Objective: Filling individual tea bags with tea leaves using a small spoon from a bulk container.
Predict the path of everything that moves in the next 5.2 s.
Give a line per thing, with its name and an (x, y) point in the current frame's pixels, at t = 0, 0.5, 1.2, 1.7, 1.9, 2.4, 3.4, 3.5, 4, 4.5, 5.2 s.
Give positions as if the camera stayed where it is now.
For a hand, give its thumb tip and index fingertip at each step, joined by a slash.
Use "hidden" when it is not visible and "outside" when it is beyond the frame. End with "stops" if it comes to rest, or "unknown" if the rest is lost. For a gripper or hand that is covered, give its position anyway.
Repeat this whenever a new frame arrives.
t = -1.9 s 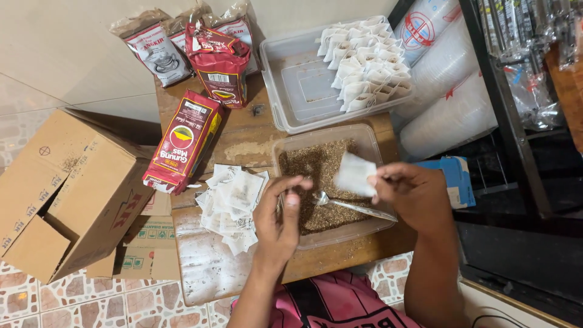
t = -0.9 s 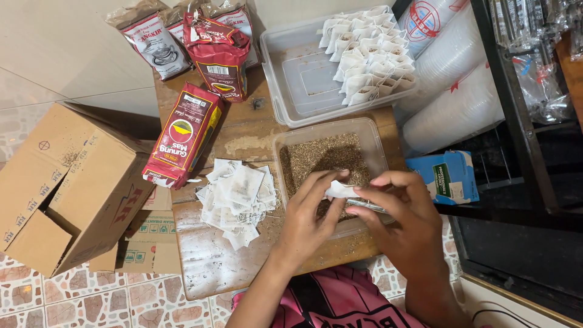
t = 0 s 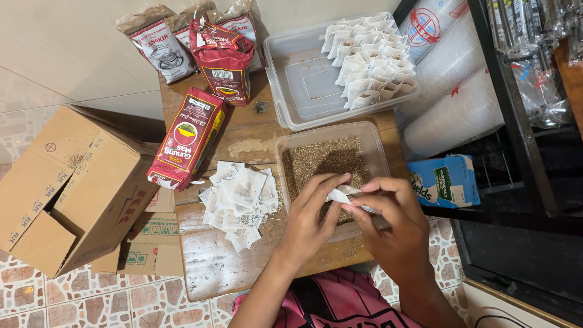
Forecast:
white tea bag: (342, 194) (280, 173) (287, 175) (308, 182) (327, 183) (335, 190) (321, 190) (308, 186) (298, 183) (340, 194) (336, 196)
long metal spoon: (366, 208) (351, 201) (347, 162) (371, 191) (396, 194) (396, 193) (409, 201) (391, 191) (350, 200) (430, 187) (397, 213)
left hand: (344, 199)/(347, 175) (292, 175)/(279, 151) (291, 180)/(272, 151) (313, 185)/(306, 160) (325, 192)/(324, 163) (336, 200)/(337, 170) (326, 197)/(323, 169) (320, 193)/(313, 168) (309, 188)/(298, 164) (338, 203)/(339, 176) (349, 214)/(342, 181)
right hand: (347, 206)/(352, 200) (362, 212)/(363, 200) (359, 179)/(358, 175) (389, 200)/(382, 193) (420, 202)/(412, 198) (420, 204)/(413, 197) (444, 206)/(457, 218) (420, 197)/(434, 202) (380, 194)/(379, 193) (486, 173)/(470, 179) (432, 217)/(437, 218)

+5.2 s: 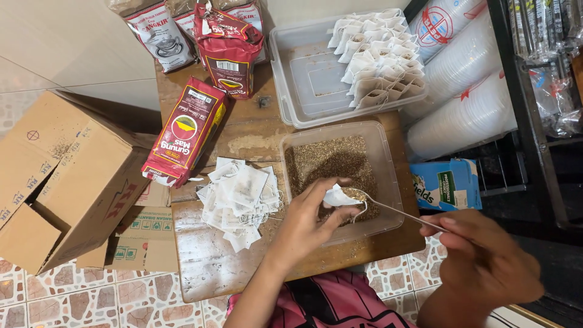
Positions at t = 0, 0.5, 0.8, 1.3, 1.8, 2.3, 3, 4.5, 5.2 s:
long metal spoon: (414, 218) (432, 217) (415, 219) (405, 232) (404, 235) (395, 240) (393, 234) (401, 241) (401, 237)
left hand: (356, 214)/(348, 181) (343, 207)/(344, 185) (344, 206)/(345, 186) (336, 202)/(343, 184) (337, 202)/(347, 188) (336, 200)/(342, 186) (339, 204)/(343, 185) stops
right hand: (444, 221)/(447, 222) (480, 245)/(475, 232) (455, 238)/(453, 235) (447, 298)/(449, 268) (438, 283)/(444, 263) (422, 301)/(427, 274) (421, 289)/(429, 267) (434, 284)/(440, 271) (431, 287)/(438, 270)

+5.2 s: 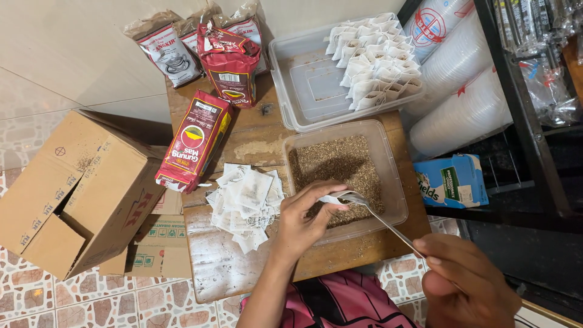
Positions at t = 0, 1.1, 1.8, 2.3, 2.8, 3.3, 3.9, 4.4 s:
white tea bag: (334, 198) (336, 198) (328, 189) (339, 200) (339, 196) (391, 222) (363, 183) (351, 188)
long metal spoon: (396, 231) (396, 233) (383, 202) (377, 202) (371, 203) (364, 204) stops
left hand: (341, 202)/(343, 186) (341, 204)/(343, 186) (335, 199)/(332, 178) (352, 212)/(352, 189) (350, 208)/(346, 185) (298, 180)/(305, 161) (294, 181)/(311, 167) (338, 207)/(331, 164)
right hand: (427, 278)/(434, 262) (432, 279)/(436, 263) (411, 194)/(418, 183) (357, 199)/(355, 190) (358, 189)/(350, 192) (400, 198)/(404, 201) (381, 180)/(384, 179) (372, 189)/(370, 187)

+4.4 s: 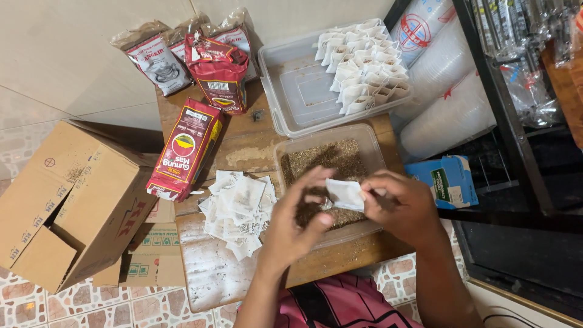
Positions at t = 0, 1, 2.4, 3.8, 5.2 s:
white tea bag: (345, 194) (354, 174) (313, 50) (307, 50) (307, 50)
left hand: (331, 214)/(324, 171) (262, 195)/(282, 175) (268, 191)/(281, 177) (256, 209)/(235, 194) (366, 242)/(361, 192)
right hand: (365, 194)/(363, 192) (370, 176)/(372, 179) (317, 44)/(316, 35) (411, 206)/(417, 196) (352, 221)/(351, 222)

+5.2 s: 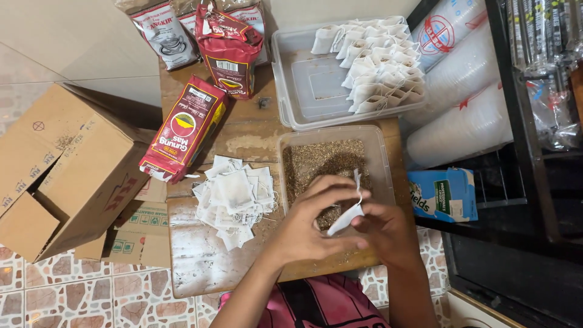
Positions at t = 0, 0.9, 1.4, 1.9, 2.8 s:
white tea bag: (347, 215) (341, 215) (341, 218) (336, 225) (299, 175)
left hand: (366, 247)/(366, 195) (358, 246)/(352, 205) (353, 250)/(350, 219) (344, 255)/(349, 223) (307, 186)/(303, 172)
right hand: (351, 223)/(348, 224) (357, 229)/(360, 218) (365, 221)/(356, 225) (360, 224)/(350, 229) (387, 225)/(394, 220)

